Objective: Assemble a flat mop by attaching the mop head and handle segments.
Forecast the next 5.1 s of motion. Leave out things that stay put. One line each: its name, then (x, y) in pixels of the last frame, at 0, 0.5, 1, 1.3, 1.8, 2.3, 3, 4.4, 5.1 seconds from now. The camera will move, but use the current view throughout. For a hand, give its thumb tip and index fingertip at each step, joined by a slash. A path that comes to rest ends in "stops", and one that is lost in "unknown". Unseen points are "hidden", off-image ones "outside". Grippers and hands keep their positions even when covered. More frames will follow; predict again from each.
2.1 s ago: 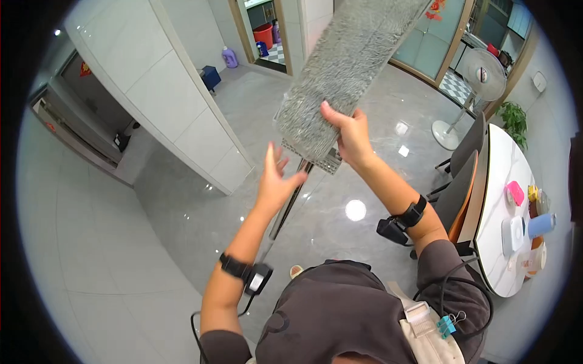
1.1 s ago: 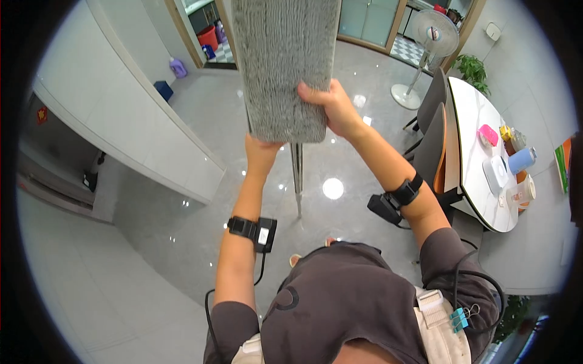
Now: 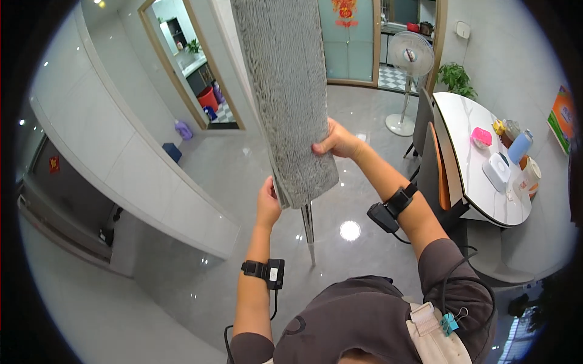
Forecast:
flat mop with gray pad and metal handle: (291, 114) (274, 117) (282, 120) (283, 123) (288, 130) (295, 137) (298, 137) (385, 156) (398, 151)
left hand: (289, 190)/(283, 177) (303, 245)/(295, 234) (291, 211)/(277, 195) (288, 211)/(275, 194) (286, 216)/(278, 200) (283, 213)/(276, 199) (281, 208)/(274, 191) (337, 235)/(335, 230) (320, 227)/(299, 201)
right hand: (311, 149)/(300, 131) (299, 156)/(291, 140) (298, 161)/(298, 134) (298, 164)/(299, 139) (297, 161)/(300, 146) (298, 168)/(300, 154) (300, 160)/(302, 148) (379, 147)/(376, 153) (360, 164)/(354, 162)

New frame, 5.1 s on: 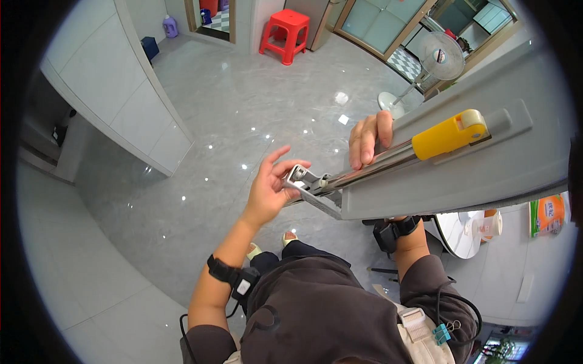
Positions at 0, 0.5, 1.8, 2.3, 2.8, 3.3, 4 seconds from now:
flat mop with gray pad and metal handle: (437, 159) (407, 125) (325, 97) (373, 98) (364, 77) (362, 72) (356, 71)
left hand: (303, 192)/(288, 150) (309, 151)/(315, 139) (283, 153)/(295, 146) (297, 166)/(294, 144) (295, 153)/(281, 128) (302, 160)/(288, 138) (306, 168)/(287, 138)
right hand: (399, 152)/(387, 142) (385, 138)/(365, 135) (341, 129)/(324, 113) (393, 107)/(358, 89) (363, 121)/(376, 91) (362, 101)/(372, 86) (358, 111)/(358, 73)

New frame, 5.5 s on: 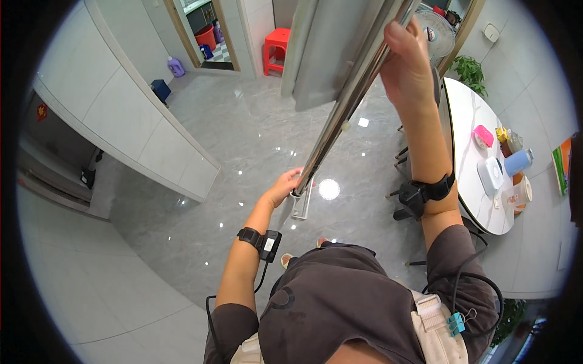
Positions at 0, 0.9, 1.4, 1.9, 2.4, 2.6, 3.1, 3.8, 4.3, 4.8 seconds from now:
flat mop with gray pad and metal handle: (342, 77) (336, 61) (337, 59) (343, 62) (336, 66) (352, 73) (298, 96) (303, 108) (327, 97) (320, 73)
left hand: (302, 175)/(305, 169) (294, 144)/(282, 133) (296, 154)/(281, 139) (298, 162)/(278, 143) (299, 164)/(277, 148) (306, 171)/(282, 153) (300, 154)/(325, 146) (300, 146)/(337, 158) (293, 145)/(305, 137) (271, 147)/(280, 141)
right hand: (393, 27)/(375, 0) (324, 96)/(349, 66) (330, 87)/(353, 60) (333, 97)/(360, 66) (331, 113)/(354, 63) (348, 118)/(354, 61) (342, 107)/(307, 50) (342, 120)/(302, 57) (351, 122)/(319, 61) (313, 105)/(341, 42)

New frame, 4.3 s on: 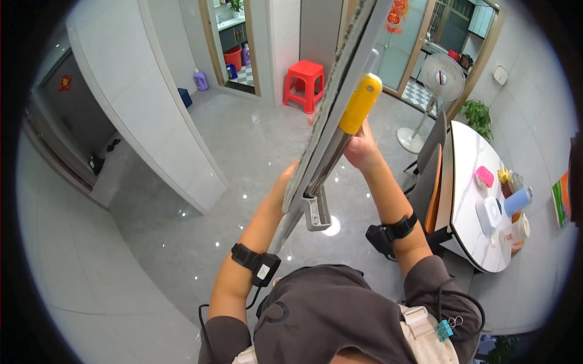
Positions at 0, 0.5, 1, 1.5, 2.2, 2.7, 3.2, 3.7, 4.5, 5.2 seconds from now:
flat mop with gray pad and metal handle: (335, 123) (332, 103) (325, 111) (320, 103) (312, 110) (309, 104) (315, 109) (298, 104) (262, 124) (287, 130)
left hand: (301, 163)/(313, 159) (281, 165)/(289, 162) (276, 170)/(282, 163) (268, 172)/(277, 164) (262, 173)/(267, 164) (260, 173)/(264, 164) (275, 162)/(279, 152) (297, 195)/(273, 169) (249, 211)/(255, 187) (279, 233)/(259, 214)
right hand: (350, 141)/(332, 91) (321, 124)/(350, 76) (356, 137)/(376, 90) (307, 163)/(293, 159) (350, 18)/(347, 23) outside (364, 35)/(354, 33) (333, 42)/(326, 28) (296, 112)/(279, 120) (301, 102)/(277, 111)

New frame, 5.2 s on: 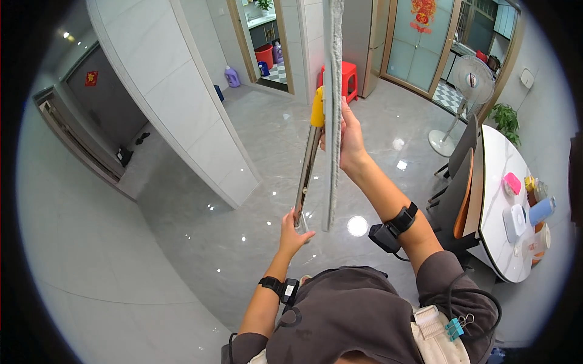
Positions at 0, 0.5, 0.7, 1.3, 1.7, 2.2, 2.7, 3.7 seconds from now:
flat mop with gray pad and metal handle: (328, 127) (321, 123) (324, 109) (406, 93) (409, 88) (434, 97) (413, 99) (336, 69)
left hand: (312, 230)/(293, 210) (314, 211)/(308, 211) (312, 200)/(307, 202) (319, 200)/(310, 204) (305, 194)/(295, 199) (324, 210)/(316, 212) (337, 216)/(329, 216) (325, 209)/(318, 215)
right hand: (345, 99)/(321, 107) (342, 86)/(334, 86) (343, 75)/(321, 85) (408, 90)/(393, 99) (429, 85)/(410, 107) (444, 95)/(426, 104) (432, 98)/(404, 101) (376, 93)/(379, 85)

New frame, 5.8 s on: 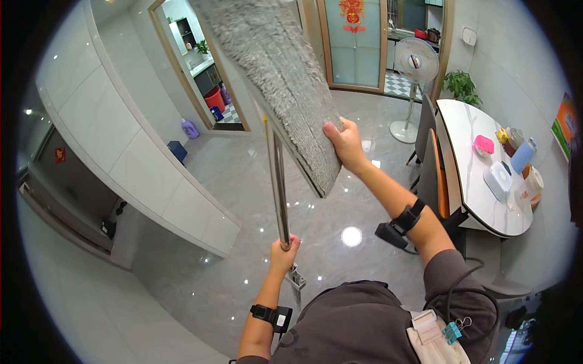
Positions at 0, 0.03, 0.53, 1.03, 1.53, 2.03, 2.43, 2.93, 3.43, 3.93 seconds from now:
flat mop with gray pad and metal handle: (284, 100) (279, 100) (300, 117) (250, 119) (336, 162) (287, 139) (196, 122) (188, 134) (265, 135) (236, 135)
left hand: (300, 239)/(297, 242) (299, 238)/(296, 241) (295, 241)/(293, 244) (285, 247)/(284, 250) (290, 254)/(282, 255) (284, 235)/(281, 237) (282, 194)/(276, 186) (295, 194)/(287, 186) (271, 182)/(248, 154) (278, 182)/(250, 159)
right hand: (325, 123)/(320, 124) (323, 122)/(319, 125) (323, 138)/(309, 143) (325, 147)/(323, 129) (381, 85)/(370, 71) (373, 88)/(383, 74) (310, 259)/(305, 222) (302, 231)/(298, 211) (306, 222)/(306, 205) (308, 218)/(308, 200)

